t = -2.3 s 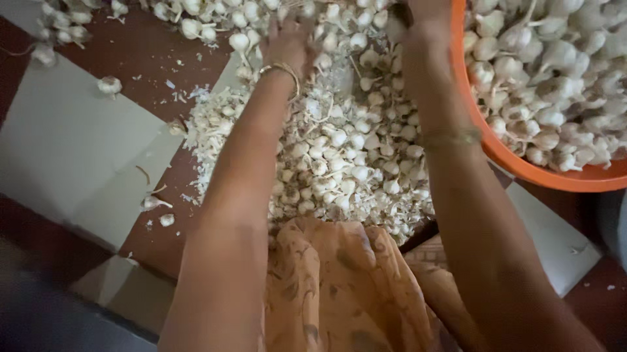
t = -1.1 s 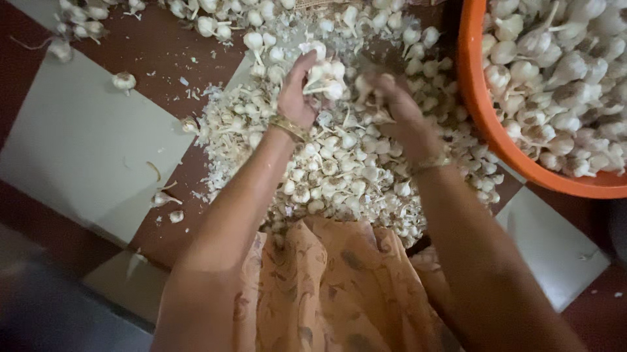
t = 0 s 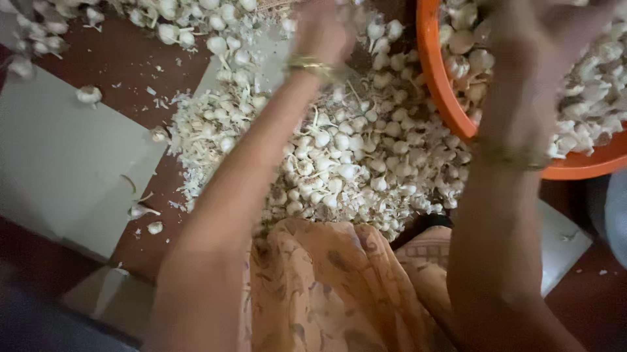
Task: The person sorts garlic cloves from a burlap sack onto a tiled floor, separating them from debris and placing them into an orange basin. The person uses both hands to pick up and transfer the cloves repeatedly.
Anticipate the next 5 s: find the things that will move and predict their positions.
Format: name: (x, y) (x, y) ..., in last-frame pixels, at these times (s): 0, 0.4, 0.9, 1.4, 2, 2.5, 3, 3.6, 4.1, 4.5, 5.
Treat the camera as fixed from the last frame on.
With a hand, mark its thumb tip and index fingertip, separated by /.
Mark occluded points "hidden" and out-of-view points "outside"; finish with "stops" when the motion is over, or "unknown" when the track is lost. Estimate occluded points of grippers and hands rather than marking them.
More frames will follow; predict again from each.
handful of white garlic bulbs: hidden hidden (323, 143) (266, 89) (294, 106) (311, 124) (307, 104) hidden hidden hidden hidden
handful of white garlic bulbs: hidden hidden hidden (336, 96) (343, 97) (375, 91) (340, 118) hidden hidden hidden hidden
left hand: (353, 14)/(352, 17) (284, 85)/(277, 64) (320, 156)/(334, 131) (282, 90)/(278, 70) (311, 116)/(308, 101) (311, 124)/(312, 119) (320, 113)/(318, 91) (512, 31)/(510, 9) (402, 84)/(403, 51) (321, 122)/(326, 96) (304, 66)/(297, 55)
right hand: outside (330, 149)/(322, 129) (368, 76)/(370, 61) (320, 103)/(324, 99) (326, 102)/(331, 88) (353, 92)/(356, 98) (347, 90)/(326, 86) outside unknown

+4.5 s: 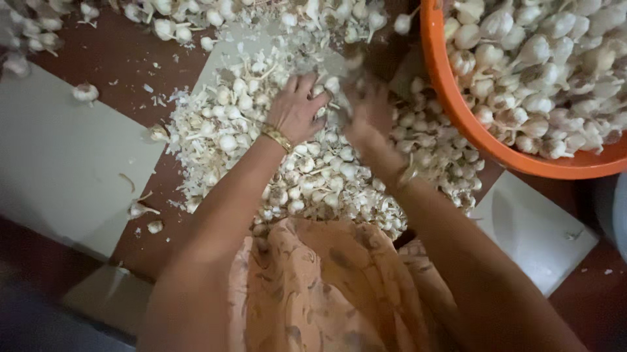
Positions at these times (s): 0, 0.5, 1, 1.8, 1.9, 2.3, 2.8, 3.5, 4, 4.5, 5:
handful of white garlic bulbs: hidden (283, 71) (329, 81) (307, 95) (295, 85) (318, 99) (289, 99) (274, 90) hidden hidden hidden
handful of white garlic bulbs: hidden hidden (367, 94) (364, 76) (382, 96) (343, 129) (376, 117) (317, 91) hidden hidden hidden
left hand: (324, 120)/(330, 94) (307, 64)/(299, 52) (328, 102)/(343, 92) (315, 106)/(317, 90) (314, 104)/(310, 88) (320, 135)/(326, 107) (294, 83)/(305, 68) (258, 67)/(274, 65) (434, 11)/outside (400, 20)/outside (214, 90)/(200, 78)
right hand: (343, 101)/(365, 72) (355, 85)/(360, 71) (360, 98)/(364, 82) (355, 85)/(355, 79) (370, 78)/(362, 78) (335, 143)/(337, 118) (378, 95)/(361, 101) (309, 102)/(308, 78) (482, 3)/outside (429, 23)/outside (276, 199)/(245, 179)

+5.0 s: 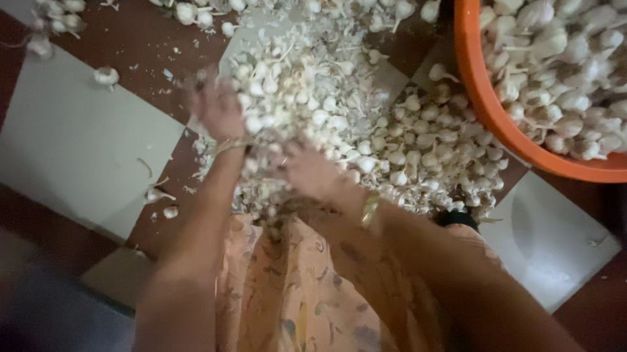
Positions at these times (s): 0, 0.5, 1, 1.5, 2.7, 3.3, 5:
handful of white garlic bulbs: hidden hidden hidden (296, 57) (298, 79) (324, 82) hidden
left hand: (222, 82)/(209, 69) (332, 134)/(339, 118) (324, 78)/(318, 55) (288, 47)/(290, 47) (304, 57)/(298, 28) (322, 99)/(332, 81) (399, 24)/(388, 32)
right hand: (283, 194)/(251, 174) (364, 115)/(369, 63) (364, 128)/(346, 105) (362, 57)/(351, 56) (353, 120)/(336, 104) (349, 109)/(341, 85) unknown

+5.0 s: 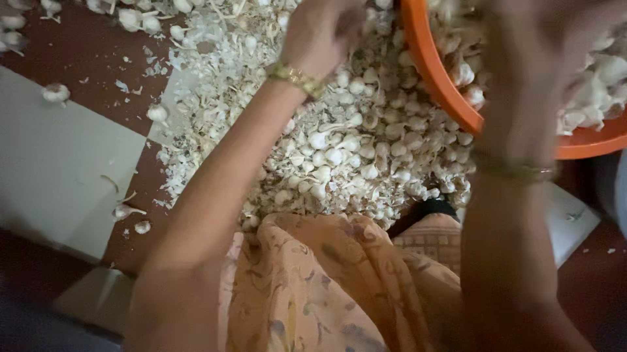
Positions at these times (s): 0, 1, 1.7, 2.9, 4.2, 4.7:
handful of white garlic bulbs: hidden (328, 66) (295, 76) (297, 90) (313, 107) (308, 100)
left hand: (365, 20)/(355, 28) (321, 78)/(329, 64) (306, 79)/(310, 65) (293, 98)/(296, 88) (306, 117)/(318, 108) (320, 123)/(320, 104)

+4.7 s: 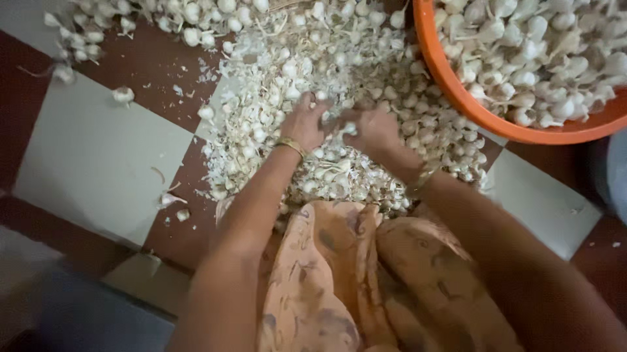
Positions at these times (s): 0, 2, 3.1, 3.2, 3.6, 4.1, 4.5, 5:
handful of white garlic bulbs: hidden hidden hidden hidden hidden (273, 112) (287, 113) (327, 100)
left hand: (331, 125)/(330, 106) outside (296, 141)/(274, 120) (303, 123)/(285, 110) (285, 120)/(274, 111) (281, 105)/(280, 108) (289, 119)/(291, 106) (326, 115)/(329, 107)
right hand: (349, 136)/(344, 126) outside (320, 194)/(296, 177) (326, 164)/(306, 141) (334, 99)/(321, 92) (342, 113)/(333, 101) (334, 163)/(320, 152) (341, 97)/(335, 81)

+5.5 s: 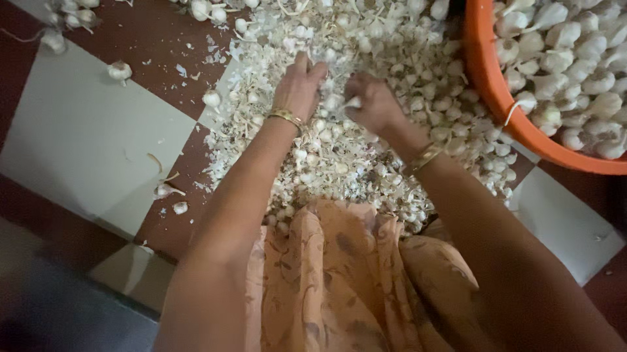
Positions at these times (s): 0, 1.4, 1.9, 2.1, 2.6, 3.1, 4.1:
left hand: (319, 79)/(316, 75) (333, 99)/(325, 76) (475, 49)/(471, 27) (586, 21)/(592, 11) (426, 153)/(422, 147) (375, 121)/(385, 95) (345, 117)/(355, 106)
right hand: (352, 102)/(348, 88) (359, 104)/(346, 99) (466, 24)/(423, 13) unknown

